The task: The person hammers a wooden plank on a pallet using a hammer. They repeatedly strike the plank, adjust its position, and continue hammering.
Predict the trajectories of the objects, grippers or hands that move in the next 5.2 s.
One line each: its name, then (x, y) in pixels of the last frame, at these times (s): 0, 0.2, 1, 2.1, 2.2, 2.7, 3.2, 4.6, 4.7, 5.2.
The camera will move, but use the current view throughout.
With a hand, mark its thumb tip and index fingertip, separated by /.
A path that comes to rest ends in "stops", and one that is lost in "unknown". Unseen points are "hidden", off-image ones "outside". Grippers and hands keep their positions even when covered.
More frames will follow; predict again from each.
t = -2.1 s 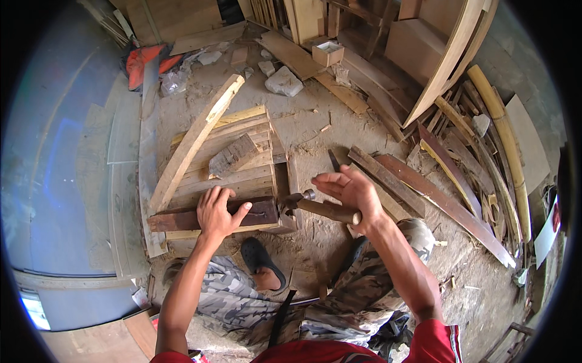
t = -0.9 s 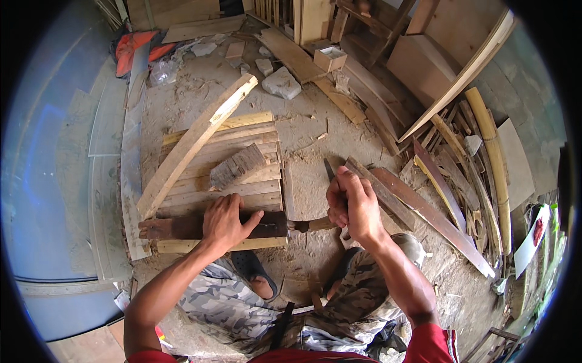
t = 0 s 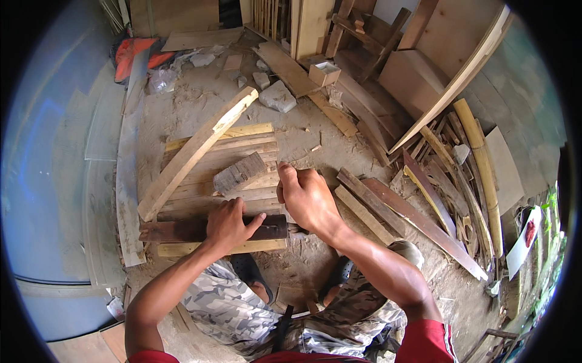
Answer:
claw hammer with wooden handle: (298, 227) (298, 227) (324, 213) (313, 251) (312, 252) (311, 260) (358, 228) (328, 253) (308, 245) (336, 257)
left hand: (262, 217)/(241, 213) (262, 215)/(241, 211) (254, 205)/(237, 205) (254, 225)/(241, 200) (254, 231)/(238, 202) (261, 235)/(242, 204) (257, 240)/(234, 210) (254, 242)/(230, 214) (251, 243)/(228, 216) (244, 233)/(228, 211)
right hand: (286, 163)/(289, 196) (274, 161)/(278, 194) (327, 138)/(316, 171) (325, 235)/(328, 242) (317, 245)/(322, 252) (308, 273)/(310, 276) (331, 238)/(331, 249) (305, 263)/(304, 264) (298, 270)/(298, 272) (322, 272)/(324, 278)

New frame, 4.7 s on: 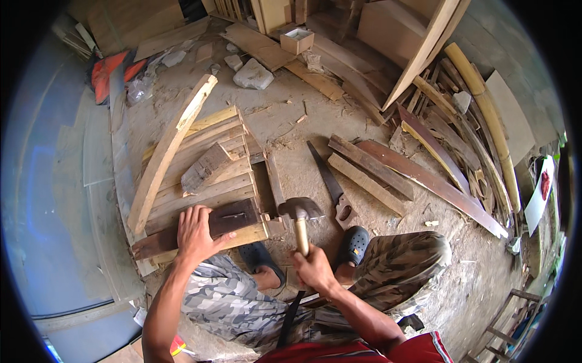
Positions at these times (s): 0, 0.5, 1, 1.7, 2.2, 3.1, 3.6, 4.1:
claw hammer with wooden handle: (301, 227) (335, 235) (327, 232) (306, 195) (297, 186) (273, 196) (328, 185) (327, 202)
dark brown wooden plank with nails: (196, 231) (192, 230) (188, 234) (157, 223) (155, 220) (174, 231) (194, 232) (208, 218)
left hand: (238, 236)/(210, 212) (223, 228)/(208, 207) (217, 229)/(193, 209) (209, 202)/(183, 212) (204, 204)/(179, 212) (197, 219)/(185, 218) (210, 220)/(202, 222) (222, 206)/(216, 201)
right hand: (293, 256)/(295, 257) (323, 253)/(326, 259) (316, 251)/(323, 259) (290, 223)/(304, 226) (285, 212)/(295, 219) (276, 224)/(284, 222) (313, 214)/(316, 217) (319, 231)/(325, 231)

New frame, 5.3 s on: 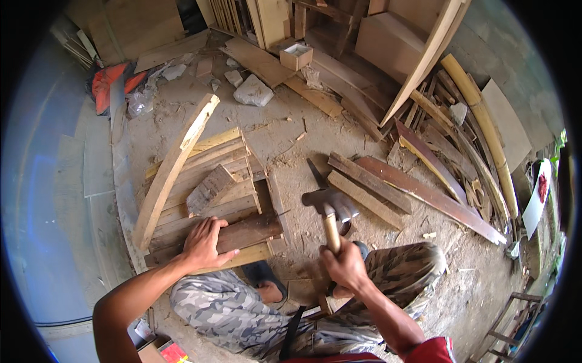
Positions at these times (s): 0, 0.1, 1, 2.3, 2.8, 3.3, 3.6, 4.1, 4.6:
claw hammer with wooden handle: (330, 223) (347, 209) (314, 234) (324, 227) (321, 229) (324, 227) (319, 230) (316, 230) (292, 238)
dark brown wooden plank with nails: (216, 241) (215, 242) (217, 242) (215, 246) (212, 246) (207, 245) (207, 245) (203, 248) (200, 244)
left hand: (236, 252)/(223, 224) (234, 254)/(221, 226) (231, 253)/(220, 225) (228, 259)/(217, 231) (224, 257)/(215, 230) (220, 258)/(209, 230) (219, 257)/(208, 230) (217, 260)/(206, 232) (215, 255)/(204, 229)
right hand: (323, 250)/(327, 254) (331, 238)/(334, 241) (312, 254)/(314, 261) (313, 254)/(318, 262) (302, 256)/(305, 258) (307, 249)/(307, 253) (297, 259)/(299, 265) (296, 258)/(300, 263) (282, 266)/(289, 271)

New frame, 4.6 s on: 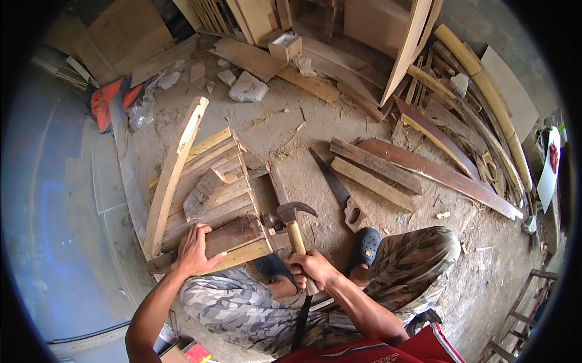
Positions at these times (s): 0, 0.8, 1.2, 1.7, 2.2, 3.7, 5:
claw hammer with wooden handle: (294, 232) (358, 231) (336, 216) (268, 263) (293, 233) (317, 227) (353, 212)
dark brown wooden plank with nails: (206, 246) (218, 245) (224, 249) (222, 244) (223, 243) (223, 241) (208, 217)
left hand: (222, 255)/(208, 230) (250, 241)/(237, 223) (264, 246)/(242, 226) (252, 243)/(237, 216) (248, 243)/(234, 214) (252, 242)/(237, 211) (225, 196)/(220, 195)
right hand: (286, 261)/(294, 266) (346, 255)/(352, 262) (332, 242)/(347, 243) (281, 276)/(302, 268) (290, 260)/(313, 260) (311, 244)/(326, 248) (352, 227)/(350, 243)

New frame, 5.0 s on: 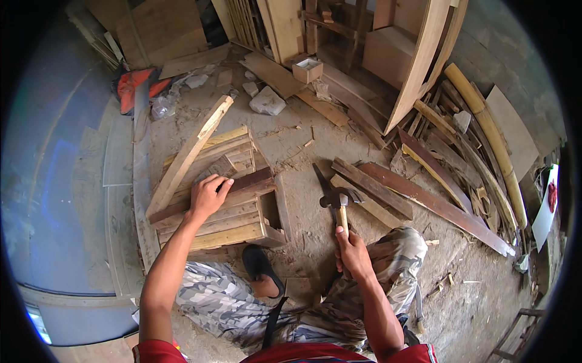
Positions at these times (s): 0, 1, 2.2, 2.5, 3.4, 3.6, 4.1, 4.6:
dark brown wooden plank with nails: (213, 197) (215, 197) (228, 213) (219, 220) (187, 201) (188, 212) (217, 219) (256, 219)
left hand: (232, 181)/(227, 181) (228, 177)/(222, 180) (243, 185)/(236, 198) (238, 180)/(219, 202) (185, 154)/(199, 180) (182, 166)/(197, 195) (169, 192)/(235, 203) (249, 214)/(256, 165)

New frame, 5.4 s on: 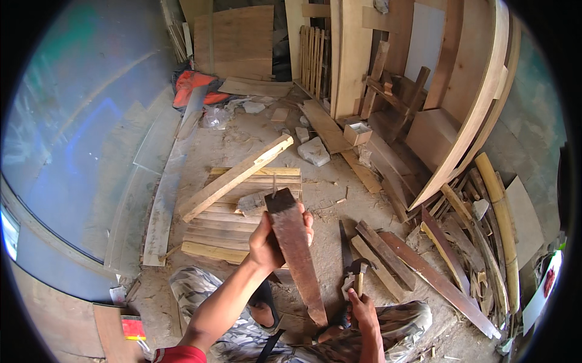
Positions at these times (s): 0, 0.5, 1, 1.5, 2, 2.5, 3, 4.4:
claw hammer with wooden handle: (358, 282) (359, 280) (357, 280) (364, 282) (359, 275) (336, 272) (331, 284) (346, 282)
dark brown wooden plank with nails: (295, 250) (287, 234) (252, 225) (252, 241) (255, 242) stops
left hand: (258, 215)/(302, 207) (288, 208)/(302, 193) (302, 237)/(315, 212) (311, 262)/(300, 231) (269, 263)/(269, 229) (262, 261)/(266, 238) stops
right hand: (351, 289)/(351, 301) (350, 288)/(349, 298) (350, 288)/(349, 302) (355, 291)/(354, 302) (348, 287)/(348, 298) (324, 286)/(333, 292) (318, 293)/(329, 298) (330, 288)/(334, 291)

